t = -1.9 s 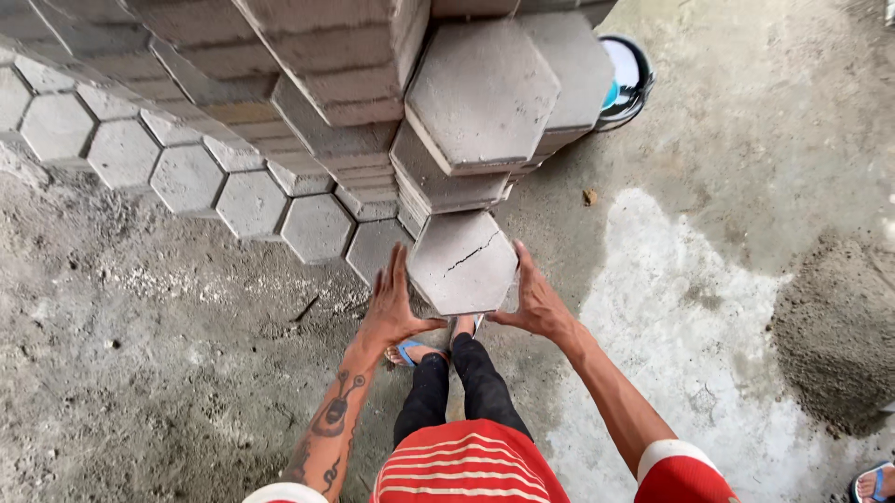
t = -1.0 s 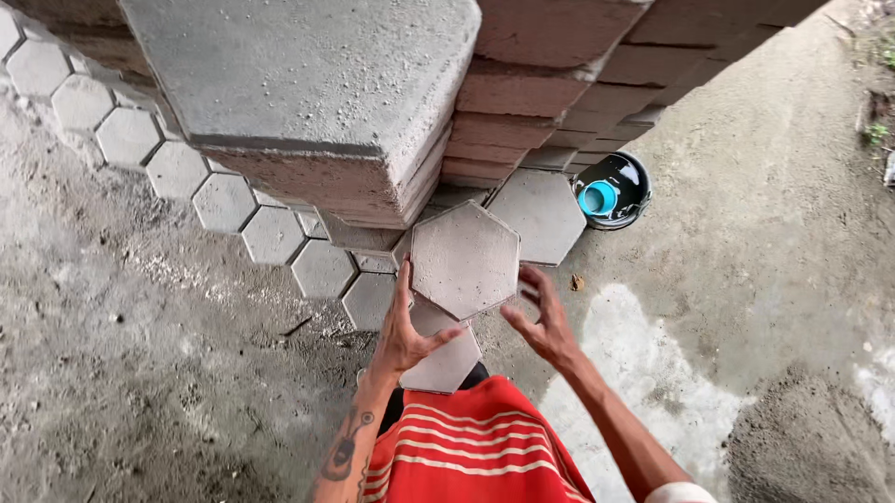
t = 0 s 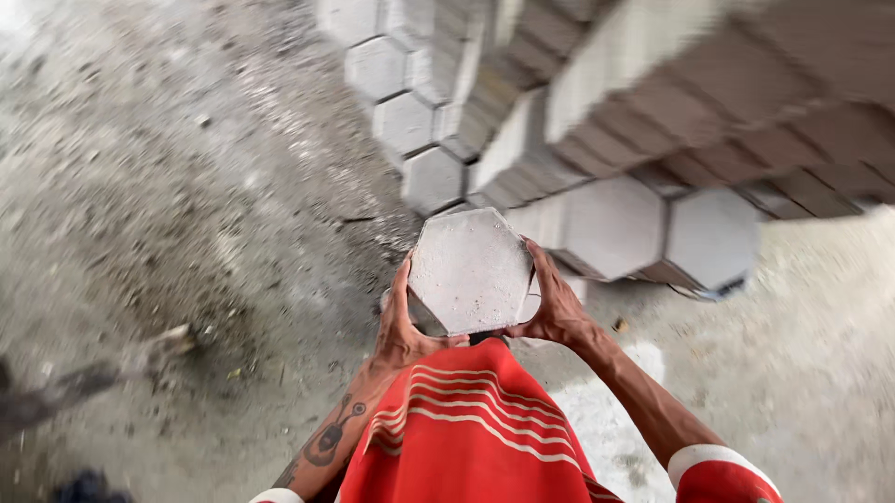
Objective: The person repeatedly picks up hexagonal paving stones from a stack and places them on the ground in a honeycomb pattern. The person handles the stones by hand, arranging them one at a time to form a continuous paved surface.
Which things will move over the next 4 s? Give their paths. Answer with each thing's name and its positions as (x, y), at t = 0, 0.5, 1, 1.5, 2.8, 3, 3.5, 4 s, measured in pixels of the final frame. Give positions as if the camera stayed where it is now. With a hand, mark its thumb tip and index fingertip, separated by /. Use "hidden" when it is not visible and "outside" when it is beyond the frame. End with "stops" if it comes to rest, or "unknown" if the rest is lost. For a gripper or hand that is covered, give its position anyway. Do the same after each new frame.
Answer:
pale hexagonal paving stone: (470, 271) (273, 347) (363, 339) (552, 330) (562, 307) stops
left hand: (467, 340)/(406, 261) (255, 373)/(233, 358) (345, 367)/(321, 315) (511, 374)/(536, 286) (529, 349)/(540, 265) (525, 349)/(535, 266) (568, 269)/(557, 209) (706, 15)/outside
right hand: (500, 337)/(529, 238) (270, 366)/(298, 298) (354, 375)/(406, 307) (522, 382)/(599, 358) (540, 356)/(617, 320) (537, 363)/(612, 320) (568, 280)/(604, 260) (709, 160)/(736, 154)

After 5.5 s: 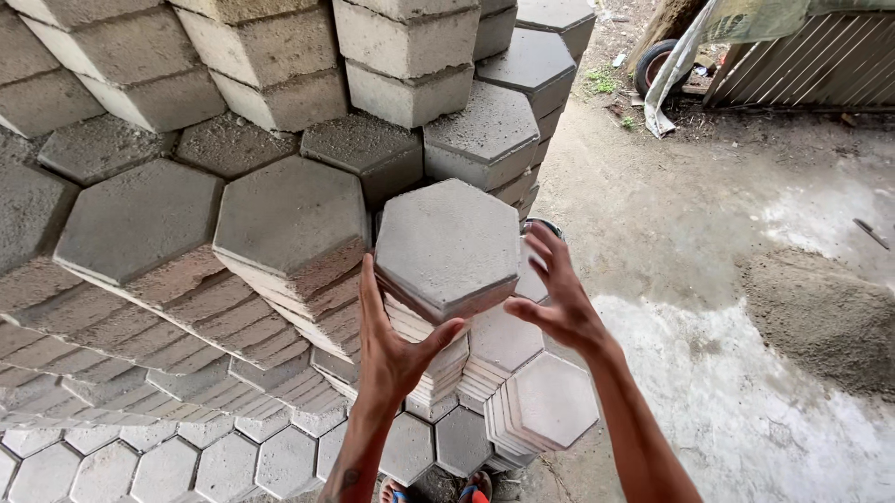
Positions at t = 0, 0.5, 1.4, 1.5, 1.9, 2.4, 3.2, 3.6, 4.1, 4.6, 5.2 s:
gray hexagonal paving stone: (447, 245) (449, 245) outside outside outside outside (462, 440) (460, 429) (468, 418) (474, 408) (472, 411)
left hand: (466, 326)/(367, 256) (467, 322)/(370, 248) outside outside outside outside (442, 474)/(431, 427) (437, 459)/(436, 412) (444, 431)/(438, 413) (446, 421)/(442, 404) (443, 454)/(431, 446)
right hand: (497, 310)/(534, 224) (497, 316)/(506, 205) outside outside outside outside (460, 479)/(492, 448) (452, 472)/(489, 445) (473, 444)/(483, 436) (477, 444)/(488, 437) (474, 456)/(481, 453)

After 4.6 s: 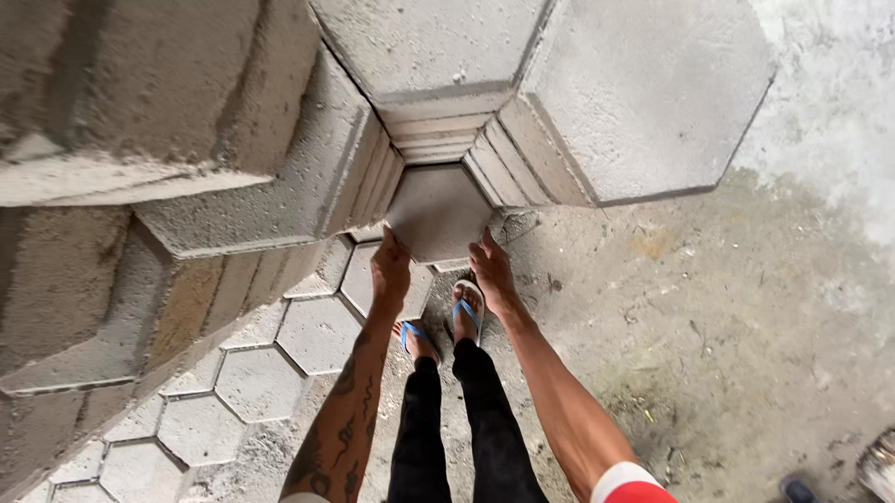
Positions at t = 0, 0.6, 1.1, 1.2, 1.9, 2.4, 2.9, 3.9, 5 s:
left hand: (408, 250)/(387, 226) (431, 301)/(408, 290) (365, 400)/(352, 354) (295, 487)/(300, 411) unknown
right hand: (471, 251)/(481, 225) (481, 290)/(486, 268) (463, 360)/(453, 332) (462, 388)/(439, 354) unknown

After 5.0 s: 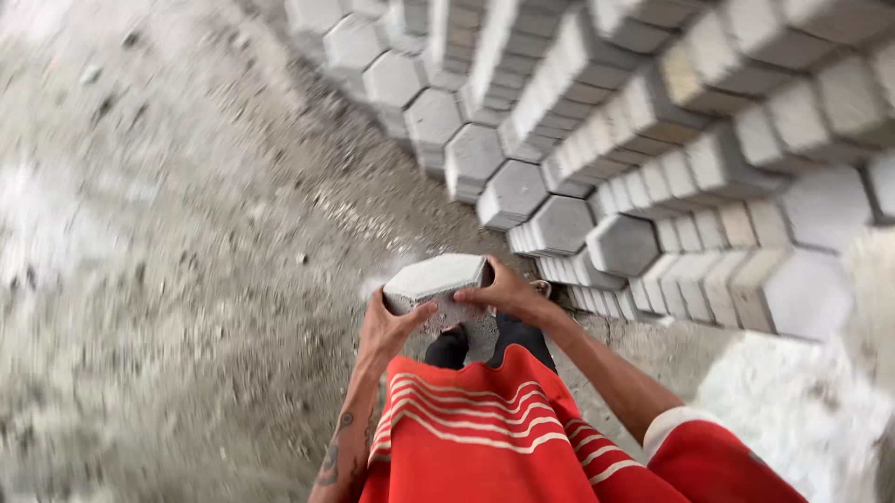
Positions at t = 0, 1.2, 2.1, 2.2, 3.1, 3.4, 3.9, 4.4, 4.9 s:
gritty gray hexagonal paving stone: (438, 284) (629, 262) (642, 252) (646, 250) stops
left hand: (440, 308)/(389, 290) (616, 261)/(643, 224) (617, 248)/(622, 228) (628, 249)/(633, 225) (706, 204)/(711, 202) (848, 145)/(884, 129) outside outside outside
right hand: (449, 297)/(477, 259) (615, 277)/(664, 285) (643, 267)/(649, 266) (644, 267)/(648, 265) (742, 259)/(724, 257) outside outside outside outside

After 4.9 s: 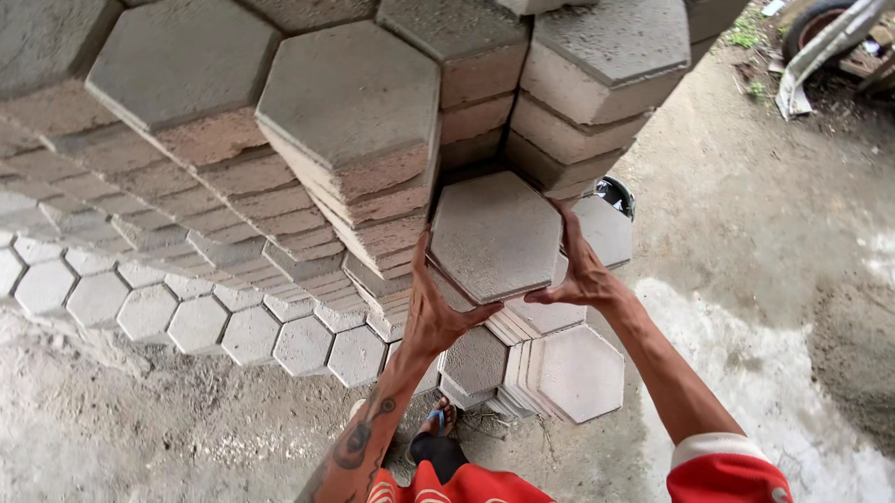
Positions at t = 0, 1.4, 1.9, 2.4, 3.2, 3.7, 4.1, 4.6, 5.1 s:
gray hexagonal paving stone: (495, 238) outside outside (468, 409) (473, 374) (486, 357) stops
left hand: (505, 306)/(423, 228) outside outside/(329, 491) (452, 427)/(441, 370) (450, 397)/(446, 354) (463, 379)/(459, 340) (462, 365)/(461, 342) (443, 369)/(440, 383) (442, 299)/(448, 291)
right hand: (527, 306)/(553, 195) outside outside/(416, 496) (459, 438)/(509, 413) (461, 404)/(492, 404) (475, 388)/(506, 383) (469, 385)/(505, 379) (474, 395)/(487, 396) (525, 309)/(513, 306)

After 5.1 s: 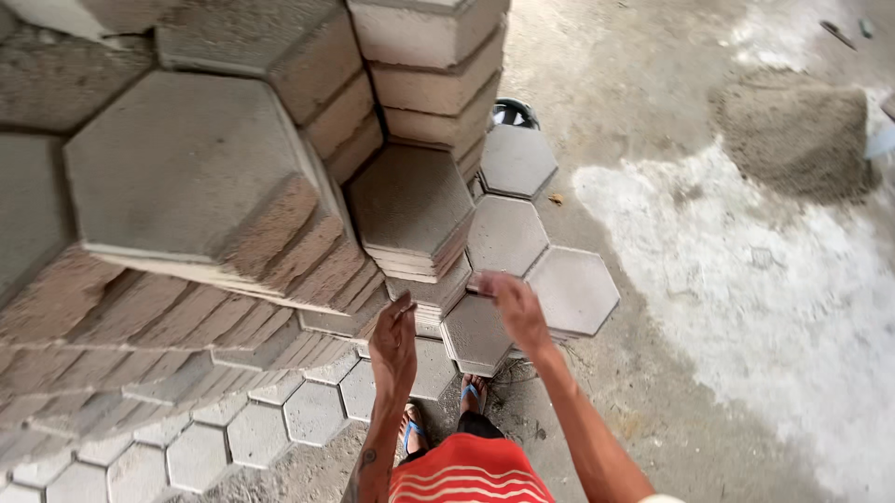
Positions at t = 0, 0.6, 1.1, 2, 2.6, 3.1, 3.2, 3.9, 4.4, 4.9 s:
gray hexagonal paving stone: (410, 200) (423, 227) (430, 239) (377, 394) outside outside outside (491, 340) (485, 343) (485, 320)
left hand: (408, 313)/(409, 301) (436, 298)/(375, 266) (466, 293)/(361, 266) (403, 492)/(291, 470) outside outside outside (479, 377)/(455, 320) (473, 373)/(440, 328) (471, 353)/(449, 322)
right hand: (489, 276)/(477, 277) (489, 248)/(483, 230) (482, 273)/(487, 202) (428, 458)/(374, 342) outside outside outside/(438, 488) (500, 378)/(527, 325) (487, 377)/(528, 339) (489, 353)/(515, 327)

